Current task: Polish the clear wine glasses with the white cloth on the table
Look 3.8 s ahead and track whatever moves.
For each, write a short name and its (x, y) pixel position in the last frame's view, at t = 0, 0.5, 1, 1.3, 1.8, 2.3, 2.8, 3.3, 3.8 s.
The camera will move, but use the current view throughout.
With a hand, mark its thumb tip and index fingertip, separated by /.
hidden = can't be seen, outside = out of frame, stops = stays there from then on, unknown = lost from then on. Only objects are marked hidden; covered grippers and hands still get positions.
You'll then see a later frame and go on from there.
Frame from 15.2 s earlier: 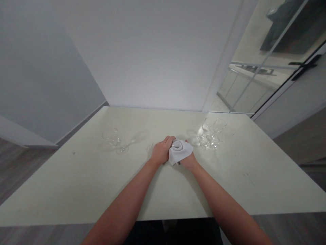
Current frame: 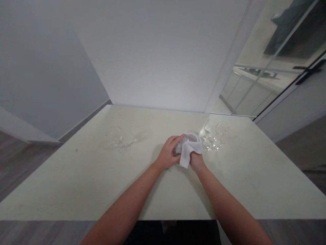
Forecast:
clear wine glass: (180, 146) (181, 146) (179, 143) (181, 145) (181, 147) (175, 143) stops
white cloth: (191, 148) (192, 147) (190, 148) (189, 150) (191, 148) (187, 151) (184, 153) (183, 155) (181, 155)
left hand: (186, 155)/(185, 136) (185, 153)/(182, 139) (184, 151)/(181, 136) (186, 157)/(186, 138) (187, 154)/(185, 138) (180, 145)/(177, 134) (181, 146)/(177, 135) (182, 148)/(178, 137) (179, 146)/(176, 136)

